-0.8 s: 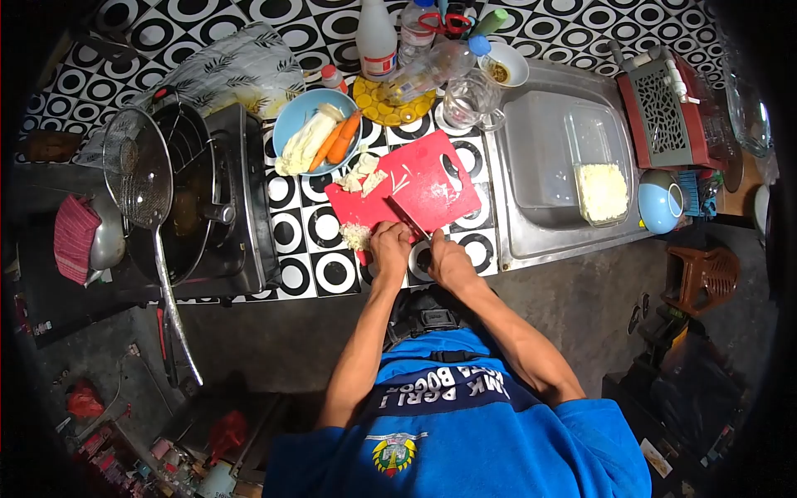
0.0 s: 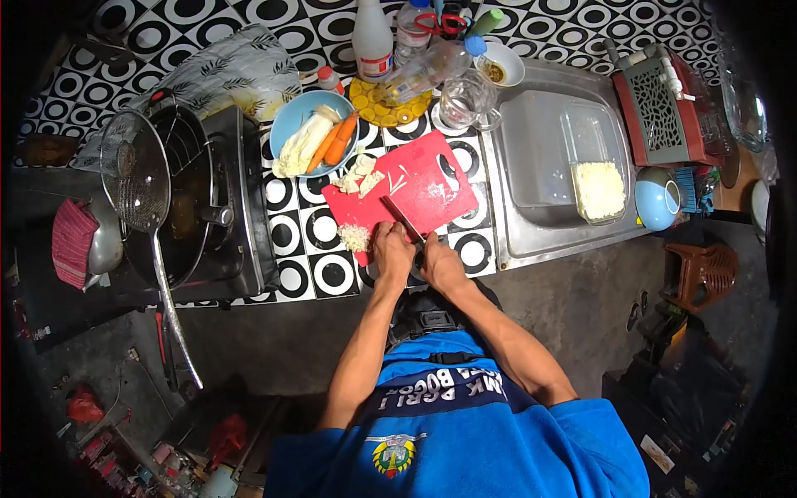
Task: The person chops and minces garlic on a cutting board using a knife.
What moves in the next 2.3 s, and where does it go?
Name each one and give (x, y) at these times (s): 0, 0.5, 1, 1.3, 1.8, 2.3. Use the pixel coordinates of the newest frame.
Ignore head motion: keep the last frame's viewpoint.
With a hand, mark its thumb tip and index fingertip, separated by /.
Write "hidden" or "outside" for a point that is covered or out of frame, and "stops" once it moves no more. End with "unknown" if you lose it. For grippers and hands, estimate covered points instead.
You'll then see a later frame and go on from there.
kitchen knife: (407, 222) (407, 221) (402, 229) (378, 227) (398, 234) (377, 239)
left hand: (402, 237)/(401, 231) (400, 230)/(402, 226) (361, 271)/(362, 253) (379, 281)/(378, 246) (353, 250)/(337, 216) (326, 270)/(328, 244)
right hand: (423, 266)/(433, 242) (424, 265)/(432, 246) (422, 268)/(429, 251) (390, 259)/(399, 247) (420, 267)/(420, 249) (417, 261)/(418, 242)

